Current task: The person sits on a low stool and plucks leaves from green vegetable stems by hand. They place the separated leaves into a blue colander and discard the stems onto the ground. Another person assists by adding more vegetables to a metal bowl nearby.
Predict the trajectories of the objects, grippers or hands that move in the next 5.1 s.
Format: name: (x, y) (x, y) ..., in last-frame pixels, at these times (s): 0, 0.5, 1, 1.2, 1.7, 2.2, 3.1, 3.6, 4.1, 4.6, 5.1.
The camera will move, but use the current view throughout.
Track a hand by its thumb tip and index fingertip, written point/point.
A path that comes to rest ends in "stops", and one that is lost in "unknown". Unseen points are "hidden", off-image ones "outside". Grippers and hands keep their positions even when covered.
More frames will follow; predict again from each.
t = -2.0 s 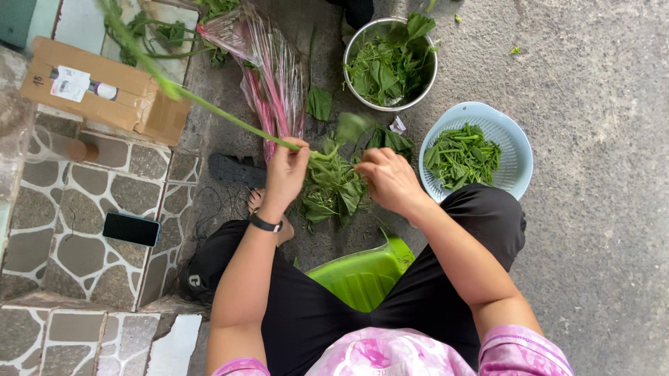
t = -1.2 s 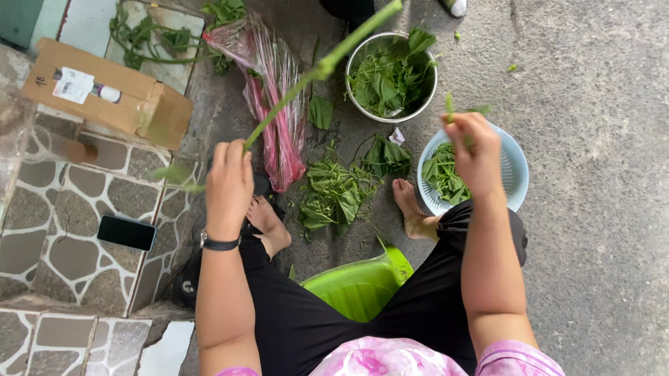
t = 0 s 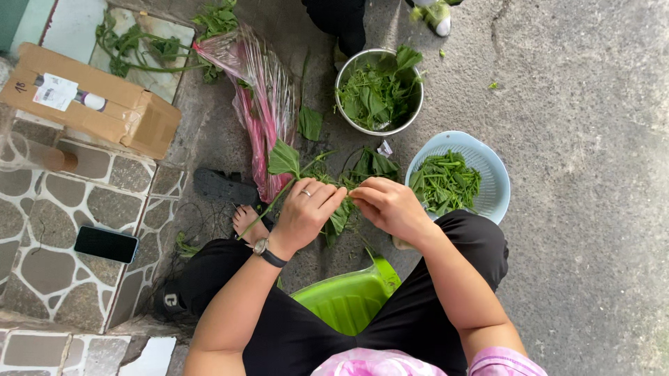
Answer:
green leaf with stalk: (293, 167) (350, 213) (337, 197) (325, 190) (295, 184) (264, 179) (321, 180) (337, 199) (300, 185) (295, 214) (321, 242)
left hand: (337, 195)/(344, 190) (337, 201)/(349, 189) (330, 187)/(334, 185) (302, 174)/(311, 174) (210, 157)/(228, 160) (259, 168)/(249, 152) (331, 204)/(335, 190) (337, 206)/(343, 199) (240, 166)/(247, 155) (260, 172)/(269, 167) (337, 211)/(341, 196)
right hand: (354, 198)/(354, 197) (343, 203)/(344, 205) (343, 197)/(340, 201) (345, 196)/(343, 201) (343, 194)/(350, 200) (341, 194)/(353, 199) (344, 204)/(342, 205) (343, 206)/(349, 207) (352, 197)/(351, 199) (343, 205)/(338, 201) (346, 212)/(345, 212)

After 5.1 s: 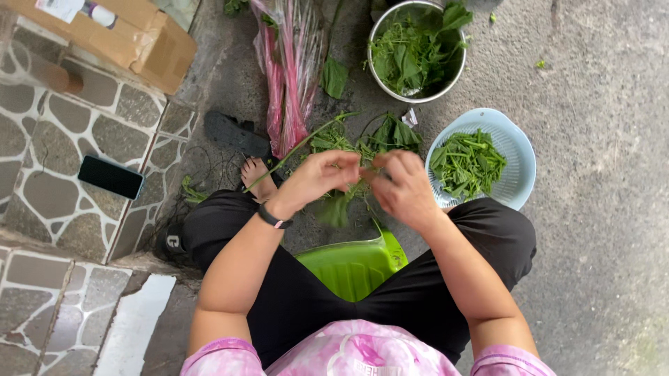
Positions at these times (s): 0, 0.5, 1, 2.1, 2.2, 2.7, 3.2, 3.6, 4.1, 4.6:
green leaf with stalk: (337, 204) (335, 204) (351, 206) (366, 188) (366, 185) (370, 183) (365, 182) (398, 163) (374, 190) (386, 192)
left hand: (359, 174)/(363, 159) (354, 185)/(351, 167) (363, 193)/(362, 181) (362, 174)/(375, 168) (358, 170)/(370, 165) (358, 173)/(364, 173) (362, 177)/(364, 177) (352, 172)/(354, 170) (365, 185)/(363, 179) (362, 187)/(362, 182)
right hand: (368, 177)/(367, 176) (401, 162)/(398, 151) (379, 179)/(371, 173) (368, 172)/(368, 166) (373, 168)/(371, 161) (380, 173)/(383, 157) (372, 177)/(371, 178) (428, 152)/(430, 163) (373, 184)/(371, 183) (369, 185)/(370, 188)

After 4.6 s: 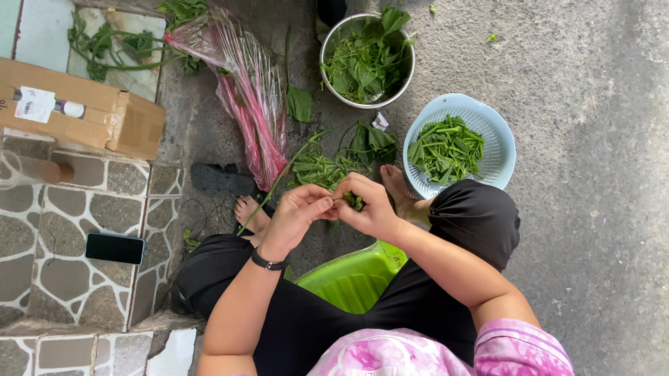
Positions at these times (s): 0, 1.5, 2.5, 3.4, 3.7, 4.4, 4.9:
long green vine stem: (279, 178) (279, 178) (266, 176) (285, 198) (350, 310) (291, 226) (300, 213)
left hand: (332, 201)/(331, 196) (323, 219)/(317, 193) (245, 155)/(239, 141) (292, 174)/(297, 141) (329, 234)/(345, 200) (328, 206)/(362, 195) (318, 195)/(338, 178)
right hand: (334, 198)/(335, 201) (465, 145)/(478, 125) (323, 144)/(312, 131) (280, 191)/(261, 173) (366, 239)/(350, 224) (391, 212)/(384, 211) (344, 209)/(341, 208)

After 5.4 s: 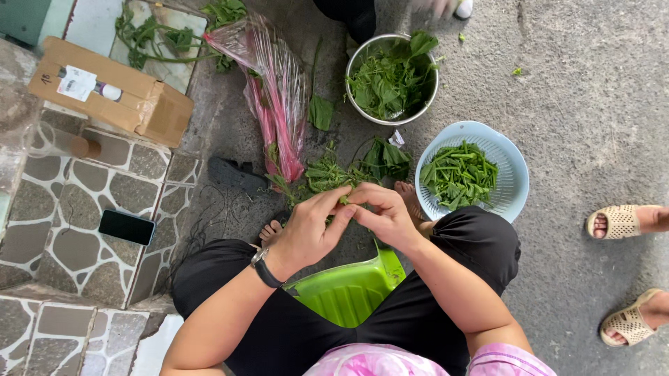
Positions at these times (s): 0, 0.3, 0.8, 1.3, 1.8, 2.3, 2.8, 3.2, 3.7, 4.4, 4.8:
long green vine stem: (314, 201) (308, 203) (309, 204) (324, 201) (331, 205) (331, 200) (328, 204) (319, 213) (348, 236) (344, 207) (336, 208)
left hand: (349, 206)/(353, 185) (347, 199)/(351, 193) (347, 196)/(348, 200) (340, 193)/(340, 210) (333, 187)/(335, 204) (336, 190)/(346, 194) (341, 207)/(352, 188) (379, 252)/(403, 231) (355, 215)/(374, 193) (347, 203)/(353, 187) (340, 201)/(345, 186)
right hand: (346, 207)/(344, 210) (346, 208)/(346, 207) (350, 208)/(349, 209) (348, 212)/(349, 215) (349, 215)/(351, 220) (348, 212)/(341, 209) (357, 206)/(348, 207) (415, 281)/(398, 272) (367, 232)/(354, 231) (350, 207)/(345, 217) (344, 209)/(347, 220)

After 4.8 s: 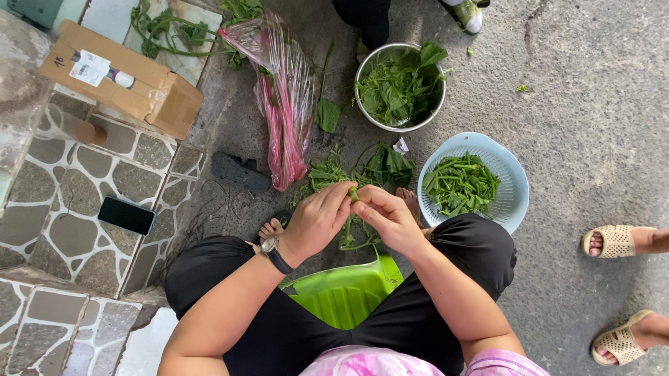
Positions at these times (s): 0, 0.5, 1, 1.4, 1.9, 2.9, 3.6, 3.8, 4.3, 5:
long green vine stem: (352, 201) (346, 198) (344, 200) (344, 203) (343, 203) (362, 201) (387, 237) (374, 205) (379, 213) (363, 207)
left hand: (350, 197)/(356, 183) (349, 196)/(357, 190) (346, 188)/(348, 196) (344, 187)/(350, 188) (335, 179)/(347, 184) (353, 194)/(365, 181) (383, 232)/(399, 226) (372, 199)/(374, 196) (375, 209)/(380, 206) (354, 197)/(366, 198)
right hand: (353, 206)/(355, 217) (346, 208)/(344, 216) (347, 212)/(345, 218) (346, 214)/(343, 221) (341, 221)/(345, 229) (377, 205)/(376, 190) (397, 240)/(400, 240) (390, 209)/(385, 201) (388, 216)/(387, 214) (371, 213)/(367, 208)

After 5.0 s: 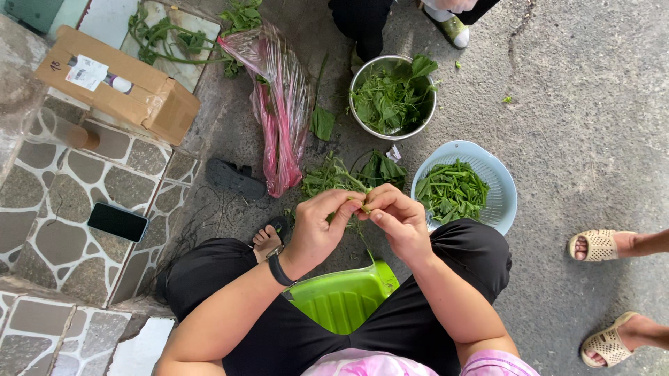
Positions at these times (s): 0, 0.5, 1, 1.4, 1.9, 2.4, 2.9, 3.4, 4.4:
left hand: (355, 197)/(367, 198) (343, 187)/(358, 190) (325, 177)/(344, 186) (343, 189)/(347, 179) (365, 213)/(374, 210) (366, 221)/(370, 194) (342, 194)/(356, 196) (326, 184)/(343, 189) (343, 201)/(349, 194)
right hand: (370, 214)/(366, 209) (397, 211)/(390, 211) (410, 200)/(401, 201) (405, 199)/(390, 199) (381, 225)/(377, 224) (372, 216)/(369, 211) (383, 213)/(377, 213) (407, 203)/(400, 203) (355, 208)/(351, 200)

